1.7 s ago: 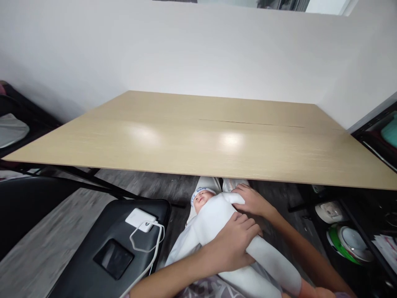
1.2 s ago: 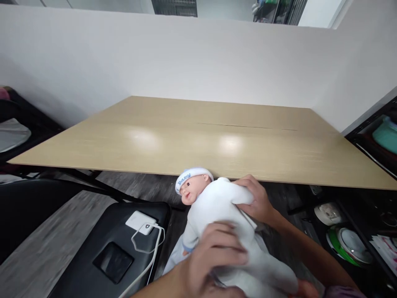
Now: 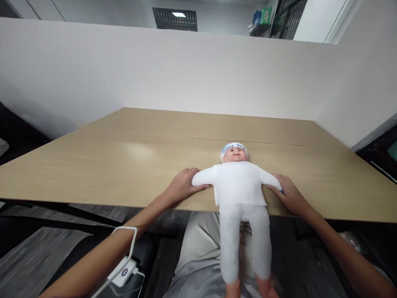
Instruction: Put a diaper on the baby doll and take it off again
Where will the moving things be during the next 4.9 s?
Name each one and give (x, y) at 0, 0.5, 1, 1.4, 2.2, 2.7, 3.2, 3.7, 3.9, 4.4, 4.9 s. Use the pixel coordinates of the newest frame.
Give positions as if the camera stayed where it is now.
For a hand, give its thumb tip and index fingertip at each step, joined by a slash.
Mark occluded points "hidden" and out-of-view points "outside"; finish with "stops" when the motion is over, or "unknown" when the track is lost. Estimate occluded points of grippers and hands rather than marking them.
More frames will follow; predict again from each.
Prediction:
baby doll in white outfit: (241, 199) (234, 158) (229, 139) (229, 138) (231, 135) stops
white disposable diaper: (246, 248) (246, 248) (246, 248) (246, 248) (246, 248) (245, 244) outside (241, 244) (239, 251) (228, 227) (228, 201)
left hand: (208, 189)/(200, 179) (210, 152)/(204, 147) (203, 136)/(201, 130) (202, 138)/(201, 131) (216, 191)/(217, 191) (237, 222)/(229, 233) outside/(245, 288) (239, 239)/(242, 227) (237, 241)/(239, 229) (218, 228)/(221, 224) (221, 169)/(243, 168)
right hand: (269, 187)/(269, 180) (255, 152)/(255, 149) (254, 141)/(257, 137) (256, 141)/(258, 139) (264, 199)/(264, 193) (253, 227)/(253, 234) outside/(269, 272) (249, 237)/(251, 223) (260, 238)/(268, 223) (223, 204)/(221, 185) (224, 208)/(220, 186)

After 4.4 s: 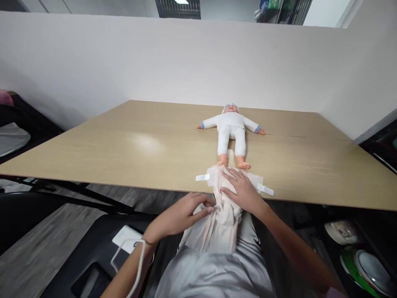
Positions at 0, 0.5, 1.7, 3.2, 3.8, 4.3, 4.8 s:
baby doll in white outfit: (231, 125) (231, 125) (228, 119) (229, 127) (229, 126) (229, 133) (229, 133)
white disposable diaper: (225, 207) (227, 191) hidden (226, 149) (226, 149) (228, 142) (229, 131)
left hand: (215, 207)/(218, 205) (221, 157)/(242, 156) (238, 112)/(242, 104) (206, 151)/(218, 148) (215, 156)/(221, 145) (217, 138)/(219, 141) (227, 115)/(226, 121)

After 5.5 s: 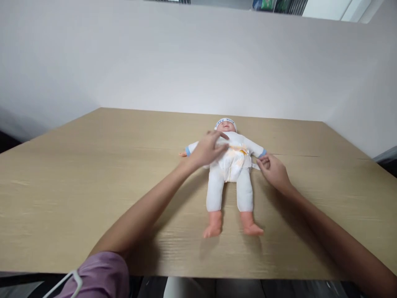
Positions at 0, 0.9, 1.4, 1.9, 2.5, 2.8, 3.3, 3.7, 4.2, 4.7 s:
white disposable diaper: (232, 163) (230, 168) (227, 169) (229, 166) (224, 167) stops
left hand: (227, 145)/(228, 142) (244, 160)/(247, 147) (242, 163)/(243, 141) (225, 146)/(227, 139) (200, 164)/(193, 165) (200, 152)/(193, 161) (218, 145)/(212, 153) (218, 155)/(217, 148) (217, 156)/(218, 151) (215, 152)/(214, 148)
right hand: (258, 161)/(261, 163) (255, 168)/(264, 174) (232, 149)/(238, 154) (241, 171)/(235, 153) (214, 155)/(222, 155) (215, 158)/(223, 155) (215, 152)/(222, 157) (222, 151)/(227, 155) (223, 151)/(230, 153) (224, 150)/(230, 150)

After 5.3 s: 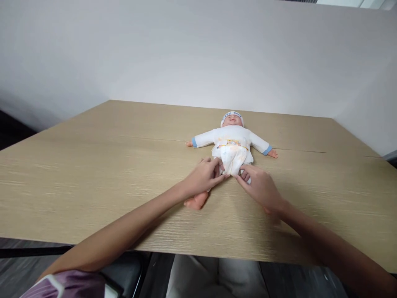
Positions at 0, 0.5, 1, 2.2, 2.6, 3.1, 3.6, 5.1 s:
left hand: (230, 175)/(222, 173) (226, 172)/(226, 172) (226, 171)/(225, 174) (224, 171)/(220, 164) (225, 172)/(219, 163) (229, 174)/(225, 169) (226, 168)/(224, 166) (226, 164)/(226, 164)

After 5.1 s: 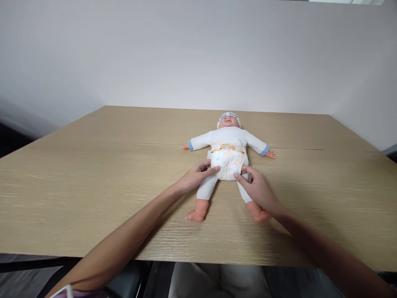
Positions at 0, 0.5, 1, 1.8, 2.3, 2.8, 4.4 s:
baby doll in white outfit: (229, 151) (229, 151) (229, 151) (230, 154) outside outside outside
white disposable diaper: (228, 162) (227, 162) (227, 161) (231, 166) outside outside outside
left hand: (222, 167)/(224, 167) (220, 165)/(221, 166) (211, 162)/(213, 164) (212, 148)/(205, 147) outside unknown
right hand: (234, 173)/(237, 175) (235, 172)/(238, 176) (244, 171)/(242, 170) (249, 148)/(249, 147) (289, 236)/(273, 213) (259, 297)/(241, 278) outside

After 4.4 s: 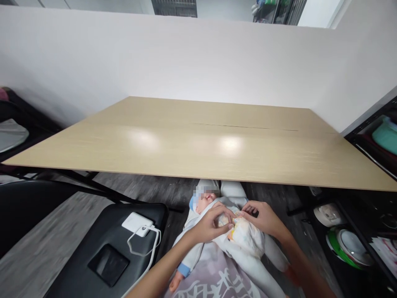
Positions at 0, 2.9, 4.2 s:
baby doll in white outfit: (226, 229) (223, 227) (223, 245)
white disposable diaper: (243, 234) (233, 187) hidden
left hand: (234, 226)/(233, 222) (259, 259)/(260, 237) (191, 255)/(193, 236)
right hand: (241, 212)/(242, 215) (241, 191)/(243, 188) (232, 204)/(228, 188)

